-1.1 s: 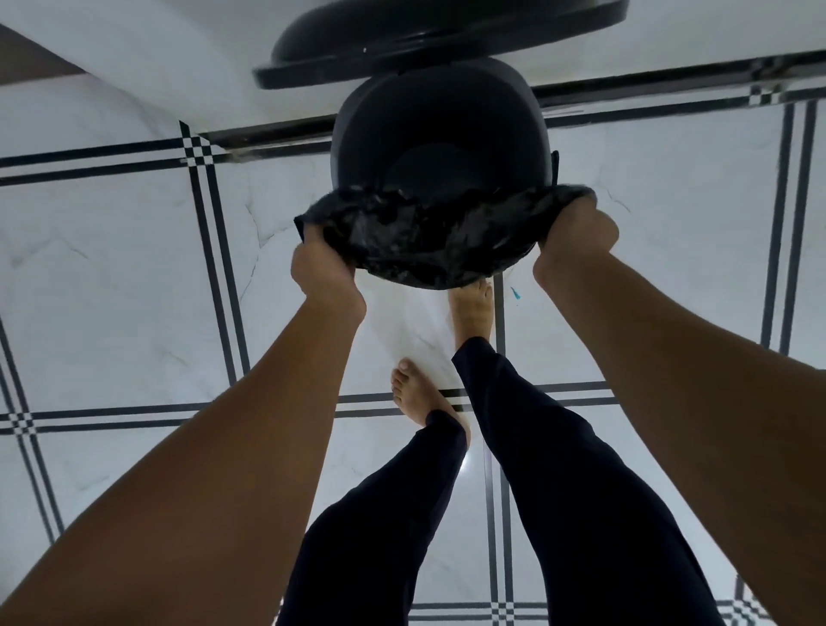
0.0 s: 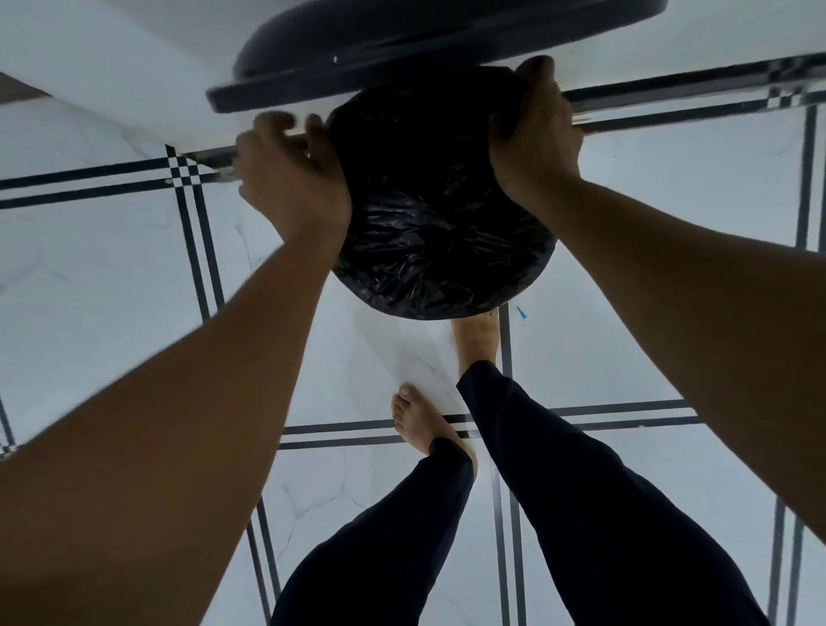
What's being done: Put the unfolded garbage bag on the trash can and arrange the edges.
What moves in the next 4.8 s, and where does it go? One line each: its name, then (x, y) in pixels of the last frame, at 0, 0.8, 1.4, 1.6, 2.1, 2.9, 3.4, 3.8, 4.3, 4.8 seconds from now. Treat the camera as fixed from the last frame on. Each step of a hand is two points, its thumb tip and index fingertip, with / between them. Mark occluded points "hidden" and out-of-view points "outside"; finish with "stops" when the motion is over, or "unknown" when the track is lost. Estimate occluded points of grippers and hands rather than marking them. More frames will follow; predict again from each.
black garbage bag: (432, 200) (433, 189) (427, 188) (429, 189) (428, 187) (430, 186) (433, 190) (440, 189) stops
left hand: (305, 117)/(296, 132) (445, 219)/(426, 193) (442, 222)/(405, 178) (444, 208)/(426, 164) (445, 208)/(437, 197) (430, 209)/(408, 190) (490, 228)/(469, 212) (335, 176)/(315, 154) (300, 158)/(307, 185) (296, 128)/(303, 148)
right hand: (509, 105)/(516, 88) (480, 180)/(481, 123) (460, 153)/(494, 109) (459, 150)/(493, 98) (478, 143)/(494, 101) (483, 151)/(490, 102) (483, 152)/(491, 108) (489, 98)/(514, 51) (511, 50)/(518, 98) (493, 61)/(510, 63)

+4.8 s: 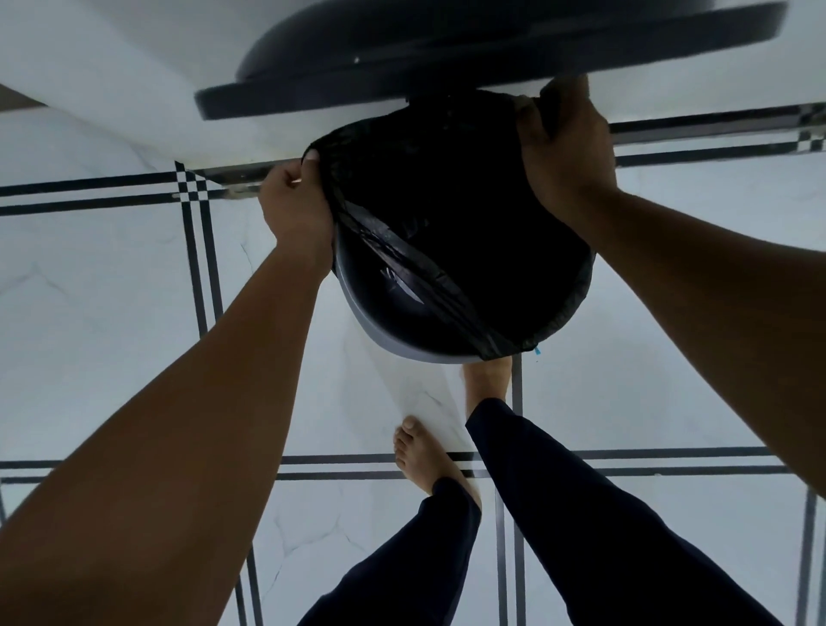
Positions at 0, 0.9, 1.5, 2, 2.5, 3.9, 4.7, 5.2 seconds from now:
left hand: (311, 155)/(318, 175) (325, 275)/(324, 262) (420, 283)/(416, 319) (401, 372)/(405, 379) (376, 320)/(383, 310) (324, 146)/(342, 159) (335, 131)/(352, 150) (384, 172)/(357, 173)
right hand: (528, 96)/(544, 98) (564, 155)/(567, 138) (579, 270)/(588, 250) (547, 279)/(583, 251) (586, 264)/(574, 262) (482, 153)/(538, 96) (439, 147)/(516, 106) (440, 190)/(524, 91)

